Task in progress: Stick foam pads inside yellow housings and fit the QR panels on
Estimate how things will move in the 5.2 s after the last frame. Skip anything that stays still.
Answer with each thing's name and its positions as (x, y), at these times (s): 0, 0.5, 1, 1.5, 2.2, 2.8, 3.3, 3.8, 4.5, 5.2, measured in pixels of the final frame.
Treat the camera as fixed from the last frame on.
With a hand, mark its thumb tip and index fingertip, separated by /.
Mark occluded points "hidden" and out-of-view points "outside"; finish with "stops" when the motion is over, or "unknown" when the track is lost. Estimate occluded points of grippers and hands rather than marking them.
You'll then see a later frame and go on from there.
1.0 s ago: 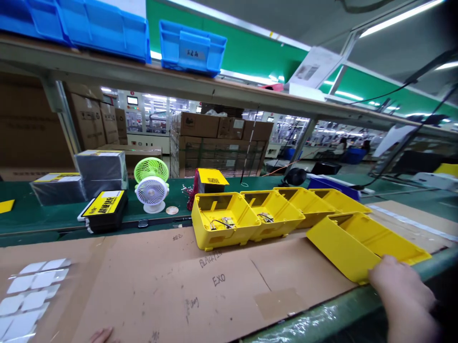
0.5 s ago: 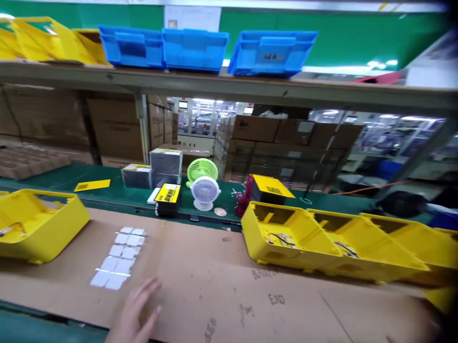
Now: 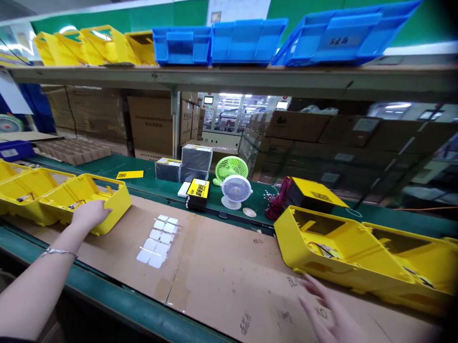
yellow plastic housing: (87, 202) (66, 221) (121, 231) (229, 267) (236, 262) stops
sheet of white foam pads: (156, 246) (156, 246) (201, 229) (257, 232) (215, 260) (213, 257) (222, 271) (215, 270) (212, 271) (177, 253)
left hand: (114, 207)/(104, 206) (109, 233)/(104, 231) (166, 255)/(165, 243) outside/(268, 318) (220, 270)/(219, 253) (230, 281)/(229, 264) (229, 278)/(226, 259) (227, 277)/(225, 259) (226, 279)/(221, 265) (184, 233)/(177, 214)
right hand: (290, 295)/(291, 274) (169, 258)/(171, 236) (215, 230)/(217, 218) (287, 240)/(295, 214) (236, 285)/(229, 271) (233, 288)/(228, 278) (237, 287)/(234, 274) (233, 286)/(230, 274) (230, 293)/(224, 276) (281, 325)/(274, 316)

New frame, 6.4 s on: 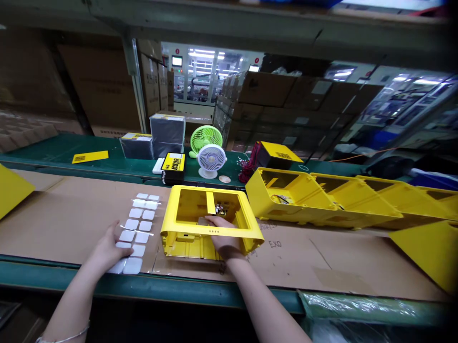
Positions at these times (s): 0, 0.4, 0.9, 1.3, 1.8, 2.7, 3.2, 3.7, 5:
yellow plastic housing: (210, 224) (210, 224) (211, 223) (211, 222) (211, 223) (211, 225) (211, 226) (218, 227) (227, 239)
single white foam pad: (204, 221) (202, 223) (201, 223) (200, 223) hidden hidden hidden (206, 236) hidden
left hand: (132, 243)/(118, 220) (154, 244)/(143, 219) (172, 240)/(168, 225) (170, 241)/(169, 230) (170, 241)/(168, 230) (168, 243)/(169, 234) (169, 244)/(171, 236) (174, 242)/(174, 226) (180, 241)/(181, 232)
right hand: (212, 223)/(207, 217) (205, 224)/(203, 220) (206, 226)/(202, 222) (205, 227)/(201, 222) (206, 228)/(201, 219) (189, 250)/(196, 225) (188, 251)/(199, 228) (243, 266)/(244, 256) (280, 158)/(276, 156)

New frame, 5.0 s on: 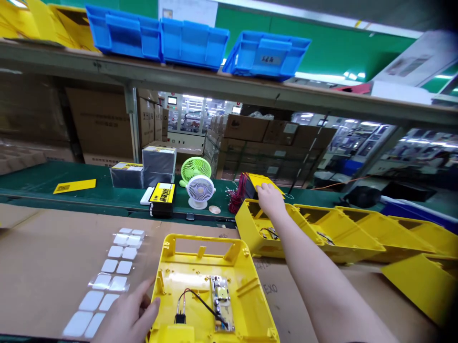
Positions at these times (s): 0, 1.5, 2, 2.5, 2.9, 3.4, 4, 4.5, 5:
yellow plastic housing: (211, 291) (208, 310) (208, 310) (208, 310) (208, 310) (208, 310) (211, 306) (210, 303) (210, 303)
yellow QR panel with wire: (263, 183) outside (90, 273) (160, 282) (206, 239) (207, 236) (189, 248) (184, 252) (184, 252)
right hand: (261, 192)/(257, 190) (198, 331)/(164, 315) unknown

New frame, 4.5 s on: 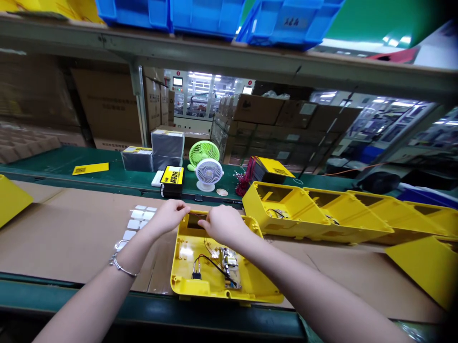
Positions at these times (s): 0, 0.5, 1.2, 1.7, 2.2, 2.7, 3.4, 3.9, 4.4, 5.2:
yellow plastic housing: (225, 259) (224, 260) (217, 230) (213, 236) (213, 238) (214, 237) (213, 240) (219, 244) stops
yellow QR panel with wire: (199, 221) (199, 222) (219, 206) (216, 221) stops
printed yellow and black faceplate: (172, 175) (172, 175) (172, 175) (172, 175) (172, 175) (176, 174) (183, 161) (199, 294) (219, 288) (208, 275)
white 3M backing paper: hidden hidden hidden hidden hidden hidden (183, 161) (198, 294) (218, 288) (208, 280)
left hand: (190, 207)/(190, 215) (184, 216)/(188, 213) (173, 223)/(184, 223) (197, 205)/(191, 202) (196, 203)/(190, 205) (183, 185)/(177, 177) (161, 168)/(159, 164) (218, 251)/(216, 227) (212, 258)/(250, 274) (201, 239)/(235, 243)
right hand: (199, 219)/(211, 221) (199, 231)/(198, 235) (252, 234)/(246, 232) (226, 213)/(229, 202) (232, 210)/(229, 206) (232, 205)/(229, 208) (230, 207)/(229, 209) (218, 244)/(215, 242) (233, 237)/(228, 236) (237, 254)/(231, 253)

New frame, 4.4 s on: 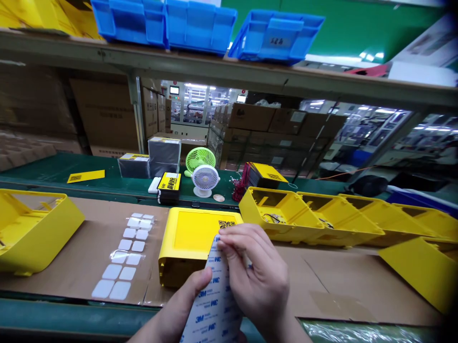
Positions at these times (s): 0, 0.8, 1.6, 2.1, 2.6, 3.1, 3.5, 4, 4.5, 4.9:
printed yellow and black faceplate: (213, 295) (202, 281) (199, 256) (179, 245) (207, 262) (226, 238) (215, 233) (214, 232) (211, 231) (210, 230)
white 3M backing paper: (213, 295) (202, 287) (209, 283) hidden hidden hidden hidden hidden hidden hidden
left hand: (207, 265)/(245, 280) (196, 246)/(230, 249) (178, 232)/(219, 235) (149, 211)/(183, 200) (177, 236)/(183, 208) (204, 261)/(213, 214) (209, 258)/(206, 218) (205, 255)/(206, 217) (206, 241)/(199, 211) (197, 243)/(195, 211)
right hand: (227, 243)/(222, 242) (231, 260)/(225, 259) (247, 270)/(243, 278) unknown

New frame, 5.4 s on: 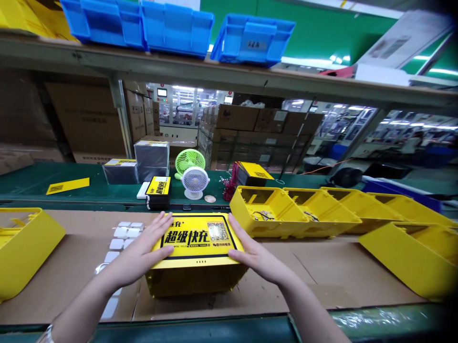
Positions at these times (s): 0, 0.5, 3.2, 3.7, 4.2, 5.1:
yellow plastic housing: (197, 253) (200, 257) (364, 244) (364, 244) hidden hidden
yellow plastic housing: (25, 250) (25, 250) (25, 250) (25, 250) outside (181, 260)
sheet of white foam pads: (110, 276) (110, 276) (123, 271) (131, 273) (131, 273) (221, 215)
left hand: (171, 247)/(171, 219) (168, 268)/(160, 236) (127, 272)/(119, 257) (58, 247)/(31, 231) (25, 254)/(5, 259) (234, 332)/(226, 276)
right hand: (230, 254)/(228, 221) (242, 258)/(239, 250) unknown

